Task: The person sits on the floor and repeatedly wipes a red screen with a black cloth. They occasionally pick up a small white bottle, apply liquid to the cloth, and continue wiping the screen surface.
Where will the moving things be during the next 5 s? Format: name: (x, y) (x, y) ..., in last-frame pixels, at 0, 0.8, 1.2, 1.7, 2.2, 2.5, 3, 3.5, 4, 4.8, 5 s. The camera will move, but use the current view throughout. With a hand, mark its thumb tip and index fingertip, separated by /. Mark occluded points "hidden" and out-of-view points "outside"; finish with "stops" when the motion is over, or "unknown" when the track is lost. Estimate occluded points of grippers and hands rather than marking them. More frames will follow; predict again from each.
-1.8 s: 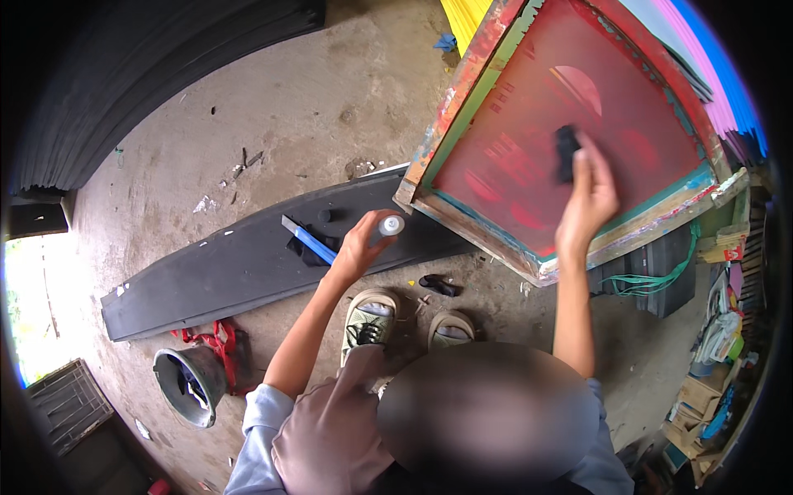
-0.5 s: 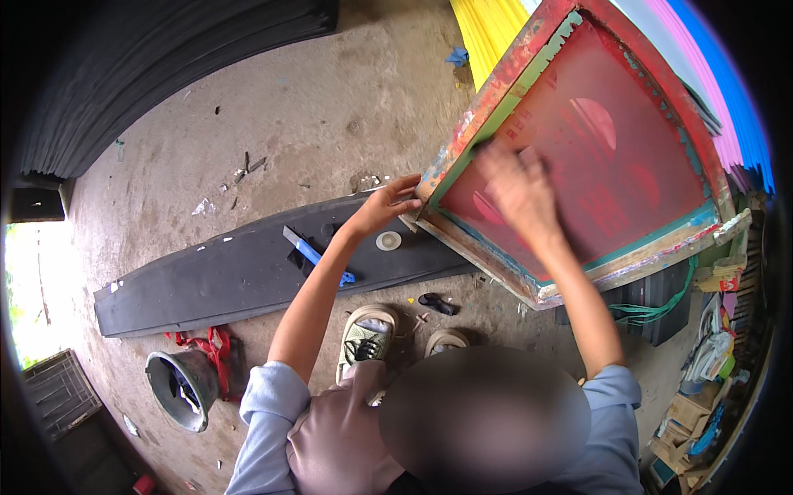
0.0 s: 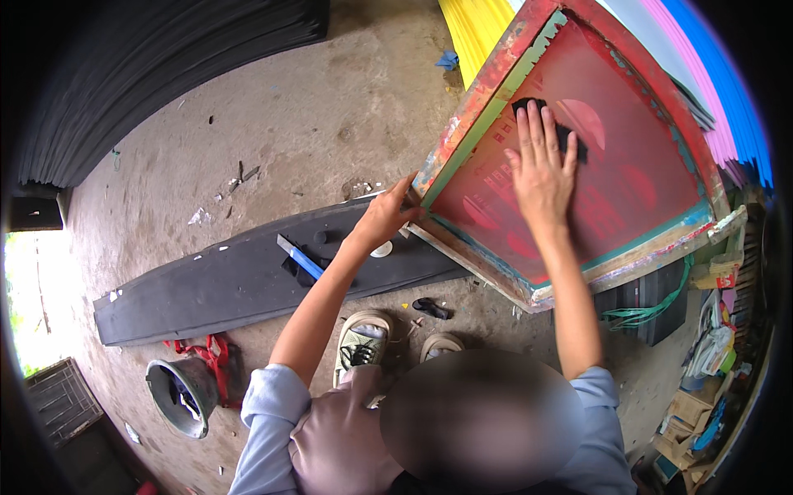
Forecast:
red printing screen with wooden frame: (574, 161) (573, 162) (577, 162) (579, 171) (576, 174) (584, 181) (575, 173) stops
black cloth: (548, 130) (565, 193) (551, 223) (625, 186) (632, 145) (563, 193) (635, 188) (656, 198) (591, 161) (648, 188) (534, 248)
left hand: (422, 211)/(414, 174) (423, 208)/(414, 175) (420, 208)/(412, 177) (411, 208)/(404, 177) (409, 206)/(401, 185) (413, 205)/(405, 182) (408, 205)/(401, 186) (407, 204)/(400, 185) (414, 207)/(406, 183) (411, 207)/(402, 179) (416, 208)/(410, 178)
right hand: (499, 162)/(508, 122) (531, 218)/(547, 187) (520, 237)/(540, 211) (560, 196)/(600, 175) (563, 157)/(604, 127) (533, 201)/(560, 168) (578, 182)/(628, 181) (592, 184)/(643, 188) (543, 177)/(588, 147) (594, 184)/(641, 181) (503, 271)/(521, 238)

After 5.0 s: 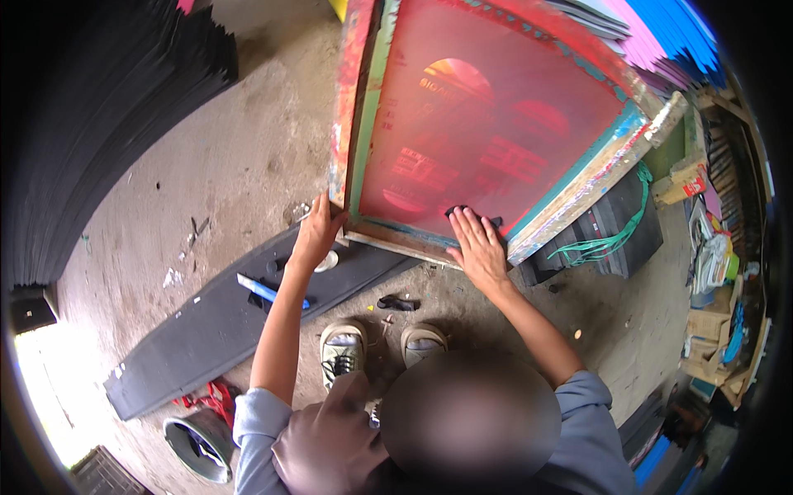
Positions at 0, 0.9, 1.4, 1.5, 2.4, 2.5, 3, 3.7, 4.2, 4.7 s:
red printing screen with wooden frame: (481, 130) (481, 123) (476, 124) (477, 125) (475, 128) (474, 125) (475, 125) (489, 130) (469, 134) (459, 133)
black cloth: (471, 218) (414, 209) (410, 210) (423, 214) (415, 131) (451, 90) (424, 73) (464, 208) (476, 225) (448, 244)
right hand: (448, 249)/(454, 212) (426, 233)/(396, 213) (422, 233)/(391, 216) (431, 236)/(399, 219) (417, 176)/(402, 146) (407, 147)/(410, 103) (404, 132)/(406, 92) (456, 221)/(454, 189) (453, 249)/(459, 220) (445, 246)/(445, 235)

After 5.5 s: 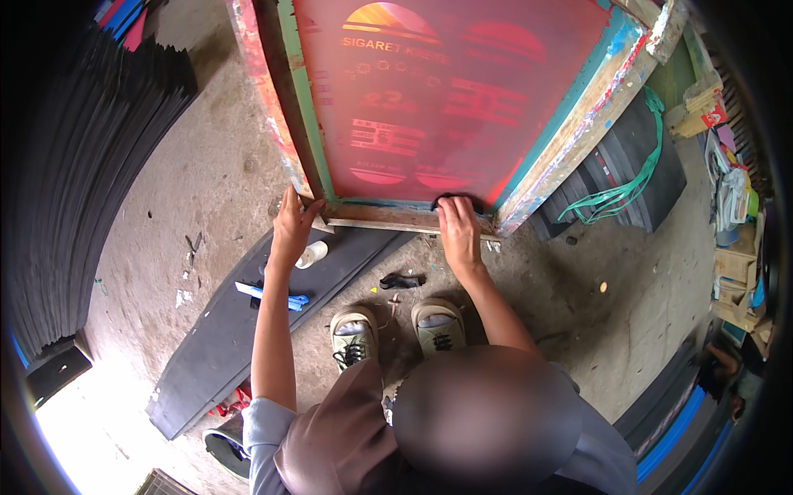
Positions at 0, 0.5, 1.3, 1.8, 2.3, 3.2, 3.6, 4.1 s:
black cloth: (455, 202) (477, 203) (498, 141) (518, 147) (539, 35) (431, 38) (367, 96) (367, 106)
right hand: (444, 209)/(445, 202) (472, 205)/(467, 197) (492, 161)/(489, 156) (506, 174)/(501, 165) (537, 61)/(530, 45) (402, 104)/(370, 63) (359, 133)/(331, 98) (379, 130)/(344, 114)

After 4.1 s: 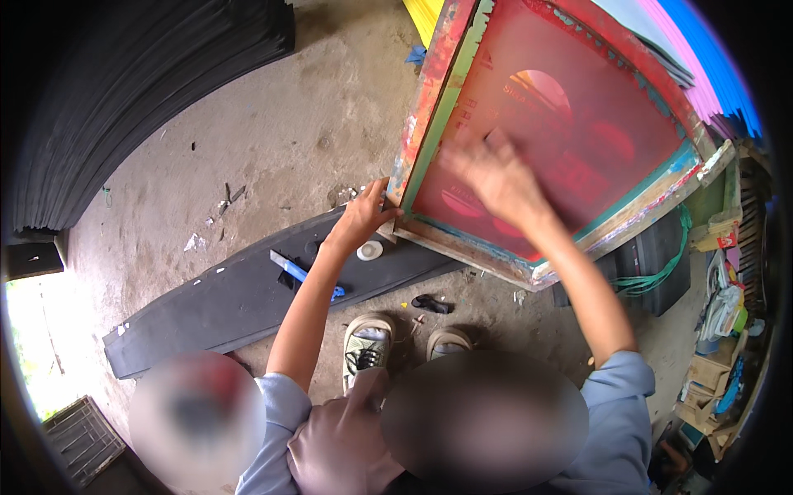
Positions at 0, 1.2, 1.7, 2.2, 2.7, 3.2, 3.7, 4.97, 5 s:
red printing screen with wooden frame: (549, 141) (557, 143) (553, 144) (542, 148) (547, 144) (549, 141) (553, 144) (530, 145) (533, 148)
black cloth: (486, 142) (494, 170) (521, 194) (516, 182) (516, 184) (483, 203) (505, 213) (586, 172) (563, 185)
left hand: (406, 211)/(393, 178) (384, 246)/(386, 229) (402, 210)/(385, 170) (400, 208)/(374, 172) (399, 205)/(375, 171) (405, 202)/(390, 174) (409, 203)/(394, 175) (382, 210)/(359, 177) (385, 211)/(358, 176)
right hand: (486, 166)/(465, 139) (478, 190)/(471, 158) (492, 204)/(511, 171) (480, 192)/(489, 152) (479, 197)/(487, 156) (467, 203)/(453, 172) (478, 225)/(466, 192) (541, 163)/(591, 151) (521, 179)/(564, 158)

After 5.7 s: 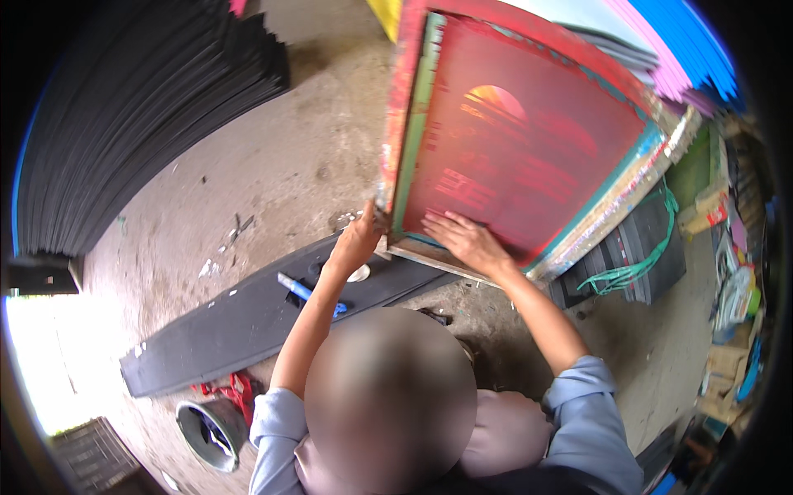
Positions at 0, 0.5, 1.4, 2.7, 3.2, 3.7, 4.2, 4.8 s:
black cloth: (465, 226) (397, 257) (392, 274) stops
black cloth: (297, 295) (297, 295) (344, 279) (463, 217) (450, 191) (521, 219) (474, 208) (491, 200)
left hand: (383, 230)/(372, 202) (295, 298)/(291, 292) (327, 281)/(316, 272) (394, 208)/(380, 185) (388, 209)/(375, 185) (382, 211)/(372, 189) (387, 209)/(377, 189) (391, 209)/(378, 189)
right hand: (450, 237)/(431, 223) (402, 254)/(399, 242) (338, 262)/(331, 248) (450, 231)/(429, 206) (446, 199)/(424, 173) (505, 211)/(538, 188) (464, 211)/(448, 184) (478, 206)/(466, 179)

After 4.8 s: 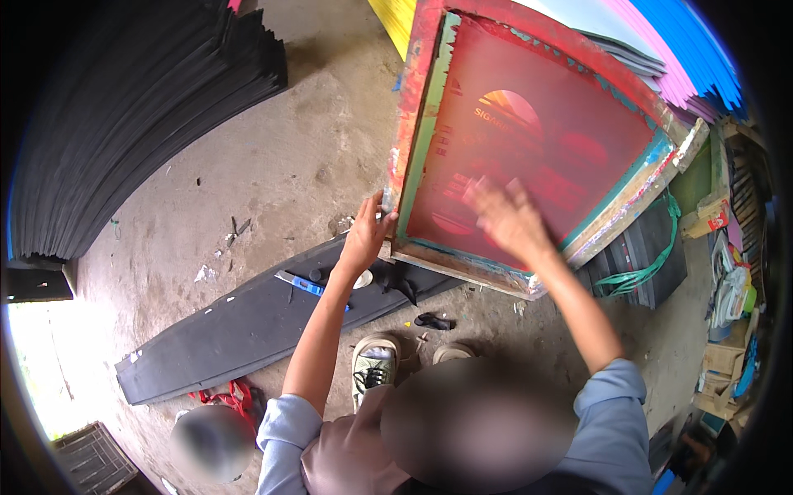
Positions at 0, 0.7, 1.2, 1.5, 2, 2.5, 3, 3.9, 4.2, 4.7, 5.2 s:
red printing screen with wooden frame: (523, 151) (511, 155) (504, 155) (518, 155) (524, 157) (531, 203) (527, 177) (533, 164) (588, 128) (56, 273) (86, 424)
black cloth: (499, 204) (532, 212) (570, 166) (482, 218) (455, 236) (387, 251) (279, 296) hidden hidden hidden hidden
left hand: (396, 213)/(382, 192) (383, 214)/(371, 194) (379, 216)/(366, 198) (390, 213)/(380, 193) (382, 225)/(373, 199) (307, 316)/(308, 267) (291, 300)/(277, 277) (406, 173)/(395, 149) (404, 149)/(393, 107) (69, 397)/(58, 334) (88, 403)/(78, 356)
right hand: (486, 210)/(474, 182) (504, 206)/(541, 186) (547, 152)/(600, 143) (466, 221)/(455, 189) (453, 245)/(433, 226) (398, 247)/(391, 234) (355, 262)/(351, 248) (592, 248)/(623, 236) (698, 256)/(727, 243) unknown

